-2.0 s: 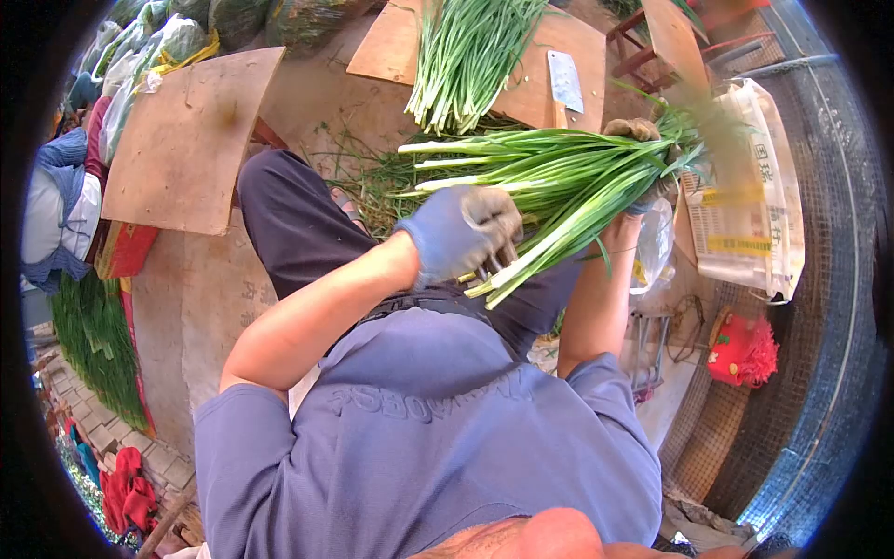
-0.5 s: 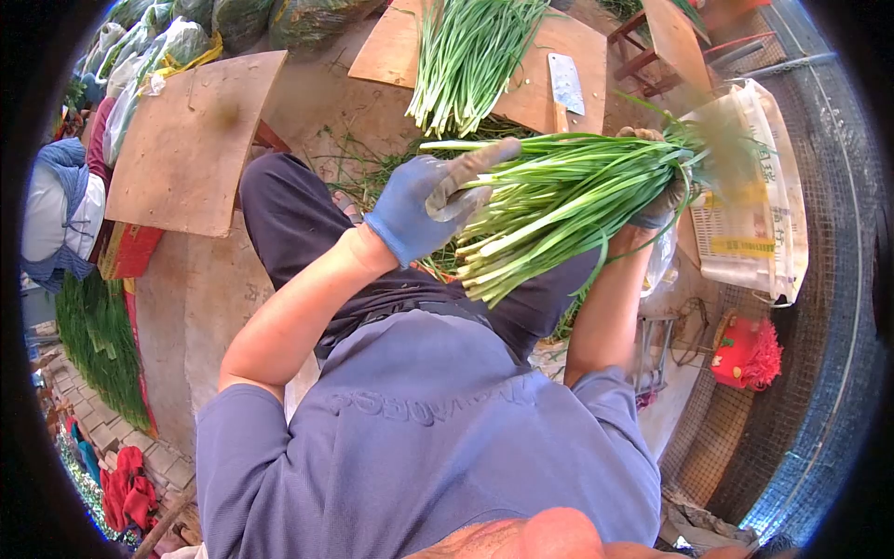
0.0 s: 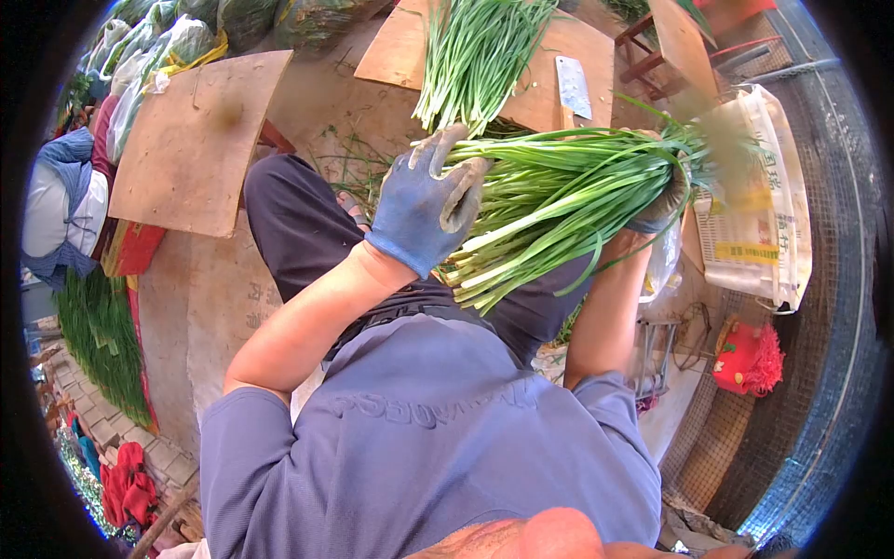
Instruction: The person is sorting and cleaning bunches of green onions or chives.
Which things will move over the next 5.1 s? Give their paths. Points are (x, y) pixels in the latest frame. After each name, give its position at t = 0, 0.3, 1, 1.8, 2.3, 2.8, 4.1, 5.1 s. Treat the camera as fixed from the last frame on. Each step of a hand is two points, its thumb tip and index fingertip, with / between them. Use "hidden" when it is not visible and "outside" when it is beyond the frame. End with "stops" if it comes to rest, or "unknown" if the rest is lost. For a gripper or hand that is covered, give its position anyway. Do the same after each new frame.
handful of cleaned chives: (576, 193) (568, 190) (591, 195) (597, 121) (619, 152) (578, 77) (481, 60) hidden
left hand: (472, 185)/(482, 165) (482, 180)/(470, 161) (429, 202)/(423, 194) (457, 119)/(447, 105) (461, 139)/(458, 138) (401, 75)/(399, 73) (440, 64)/(431, 37) (492, 93)/(485, 41)
right hand: (686, 163)/(647, 133) (684, 162)/(642, 131) (697, 172)/(668, 146) (663, 63)/(639, 57) (692, 116)/(671, 101) (626, 20)/(609, 15) (500, 107)/(524, 89) (487, 116)/(492, 113)

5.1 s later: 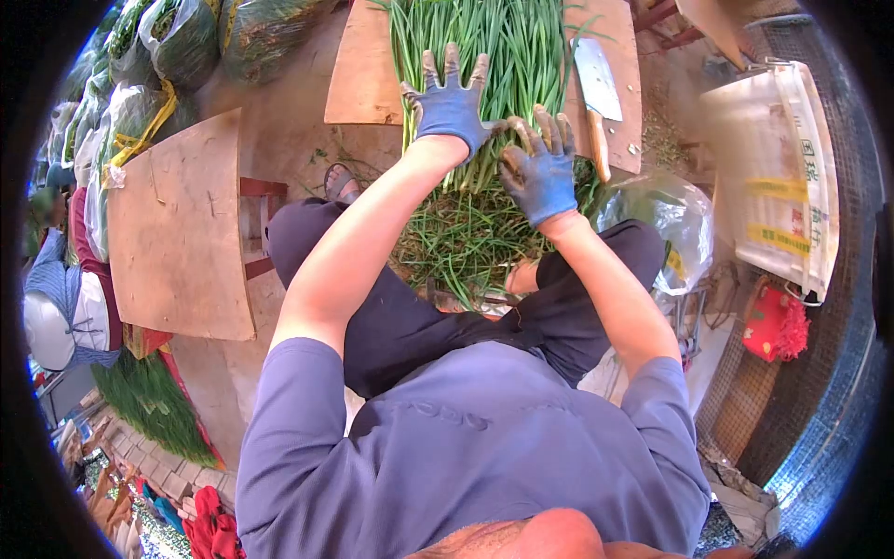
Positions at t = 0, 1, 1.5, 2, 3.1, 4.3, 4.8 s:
single chive stalk: hidden (457, 190) (442, 248) (517, 370) (675, 31) hidden hidden
left hand: (505, 122)/(484, 53) (502, 121)/(481, 57) (498, 115)/(478, 53) (531, 385)/(542, 354) (356, 56)/(342, 49) (439, 93)/(398, 76) (452, 98)/(403, 71)
right hand: (506, 165)/(511, 160) (451, 214)/(444, 224) (490, 318)/(496, 312) (669, 438)/(652, 436) (666, 95)/(639, 89) (437, 131)/(437, 132) (449, 288)/(441, 271)

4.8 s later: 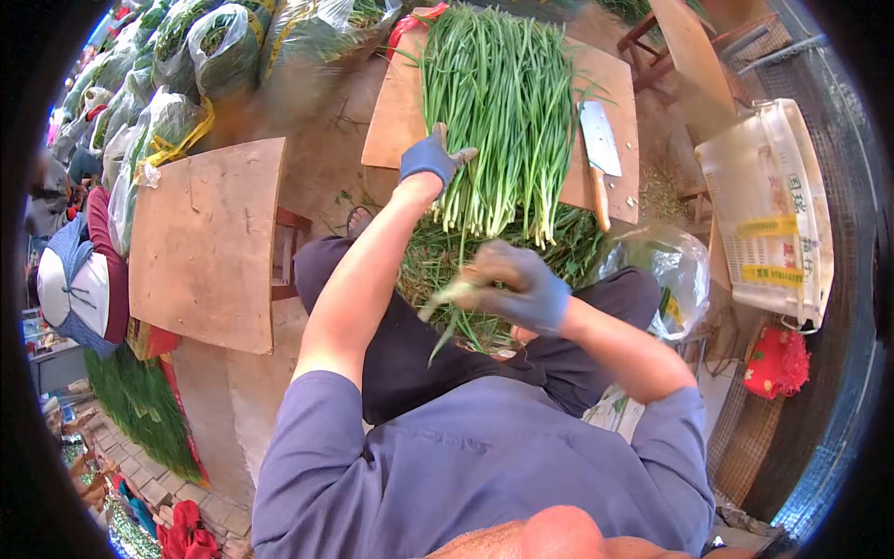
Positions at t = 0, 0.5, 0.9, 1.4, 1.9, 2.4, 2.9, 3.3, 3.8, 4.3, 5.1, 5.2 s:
clear plastic bag with yellow tape: (662, 277) (662, 277) (662, 277) (662, 277) (662, 277) (665, 305) (685, 303) (683, 325) (684, 328) (690, 338) stops
left hand: (476, 152)/(435, 124) (442, 120)/(406, 106) (510, 138)/(453, 109) (435, 131)/(425, 104) (682, 330)/(701, 303) (720, 273)/(711, 276) (740, 282)/(728, 268) (744, 302)/(732, 281) (741, 300)/(731, 285) (731, 313)/(725, 298) (721, 314)/(713, 303) (721, 316)/(712, 305)
right hand: (473, 297)/(467, 284) (583, 231)/(595, 213) (512, 149)/(537, 141) (633, 253)/(643, 234) (678, 324)/(670, 316) (665, 312)/(659, 312) (605, 286)/(633, 276) (587, 355)/(616, 341) (641, 340)/(654, 328) (637, 376)/(658, 374) (632, 365)/(634, 358) (634, 367)/(630, 360)

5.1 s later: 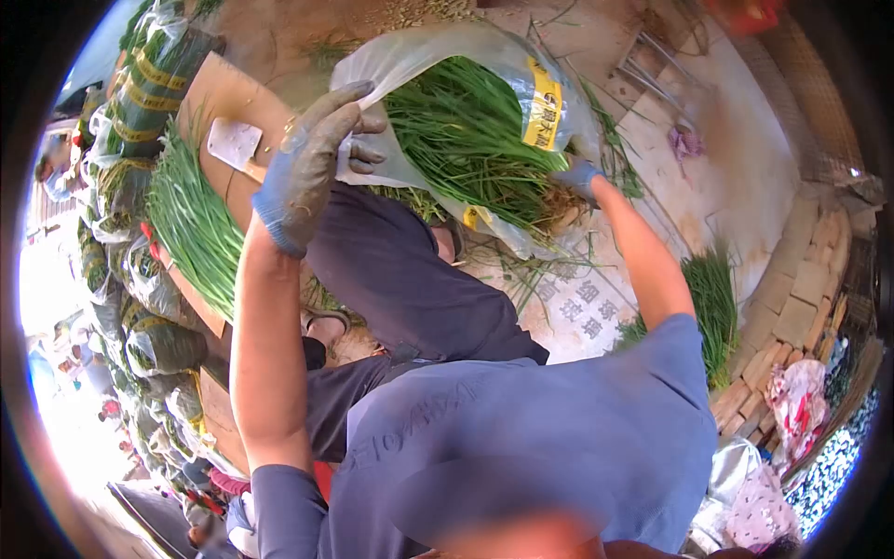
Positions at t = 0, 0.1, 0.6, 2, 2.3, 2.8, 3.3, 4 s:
clear plastic bag with yellow tape: (468, 129) (466, 133) (471, 140) (429, 160) stops
bunch of untrimmed chives with dirty roots: (489, 140) (494, 146) (499, 170) (523, 153) (700, 175) (193, 392) (147, 408) (190, 348)
left hand: (348, 109)/(368, 93) (352, 112)/(371, 96) (366, 185)/(351, 150) (359, 308)/(347, 261) (400, 344)/(403, 262) (133, 402)/(144, 344) (146, 422)/(152, 387) (243, 369)/(242, 328)
right hand: (546, 177)/(548, 162) (540, 184)/(537, 176) (511, 215)/(515, 203) (560, 164)/(554, 186) (667, 270)/(638, 245) (285, 446)/(271, 406) (254, 398)/(238, 350) (126, 361)/(127, 350)

